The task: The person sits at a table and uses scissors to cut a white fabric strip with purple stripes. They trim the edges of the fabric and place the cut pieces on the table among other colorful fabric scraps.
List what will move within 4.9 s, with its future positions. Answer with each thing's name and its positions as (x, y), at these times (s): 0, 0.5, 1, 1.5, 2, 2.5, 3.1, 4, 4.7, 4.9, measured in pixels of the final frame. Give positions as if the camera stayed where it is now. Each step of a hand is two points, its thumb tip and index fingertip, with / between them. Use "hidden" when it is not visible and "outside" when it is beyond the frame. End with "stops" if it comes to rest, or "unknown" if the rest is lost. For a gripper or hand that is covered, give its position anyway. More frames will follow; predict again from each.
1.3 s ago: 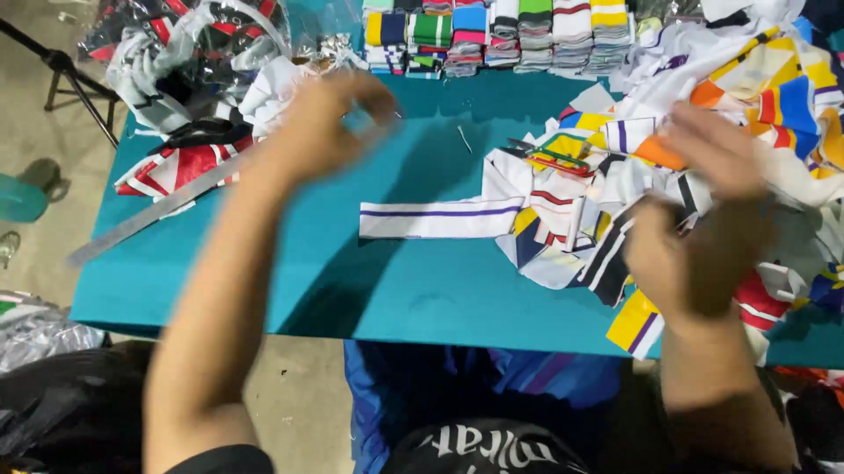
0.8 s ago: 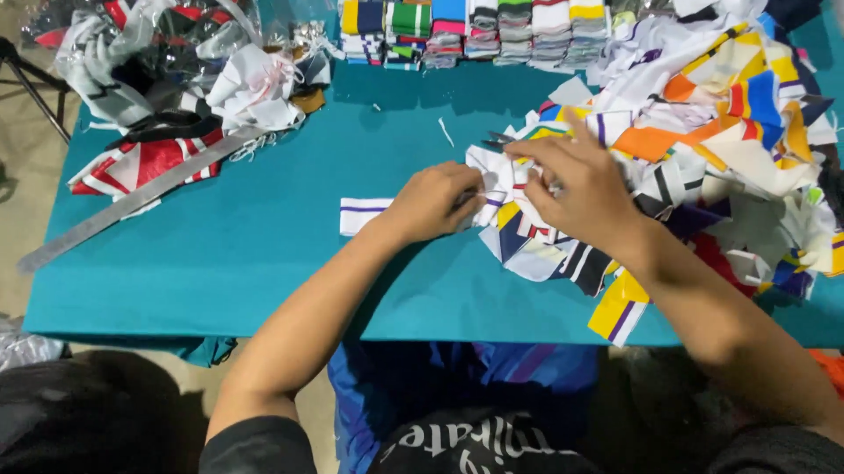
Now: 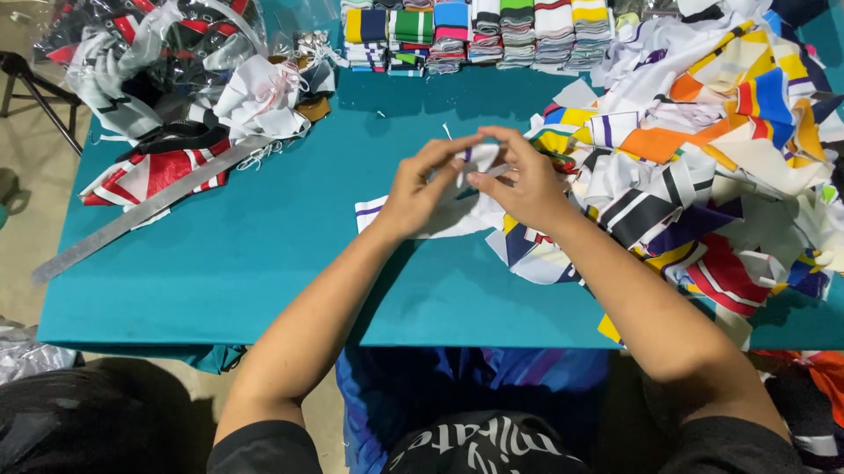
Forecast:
white fabric strip with purple stripe: (462, 211) (467, 208) (477, 203) (471, 200) (476, 198) (475, 202) (467, 204) stops
left hand: (460, 161)/(478, 139) (469, 162)/(476, 151) (481, 165)/(465, 168) (475, 154)/(459, 164) (482, 164)/(469, 170) (479, 170)/(465, 180) (482, 173)/(463, 193) (465, 164)/(448, 203) (469, 162)/(450, 199) (469, 163)/(454, 199)
right hand: (469, 177)/(478, 132) (485, 163)/(471, 170) (484, 170)/(471, 175) (494, 169)/(498, 181) (496, 166)/(500, 179) (548, 178)/(536, 166) (532, 189)/(516, 172) (476, 226)/(484, 190) (486, 212)/(480, 190) (484, 213)/(479, 192)

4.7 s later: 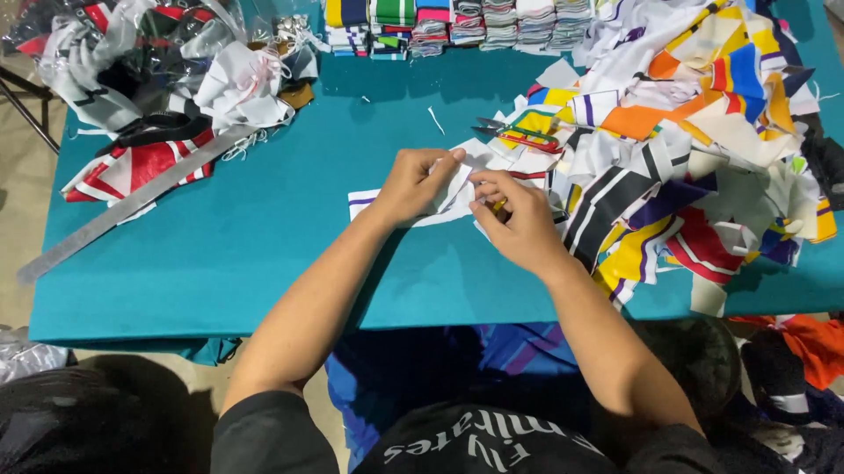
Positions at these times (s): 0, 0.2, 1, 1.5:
white fabric strip with purple stripe: (452, 198) (452, 197) (456, 195) (486, 197)
left hand: (458, 153)/(441, 190) (458, 153)/(445, 190) (457, 148)/(453, 171) (495, 149)/(517, 109)
right hand: (477, 201)/(470, 180) (475, 202)/(469, 182) (520, 221)/(519, 198) (475, 223)/(497, 164)

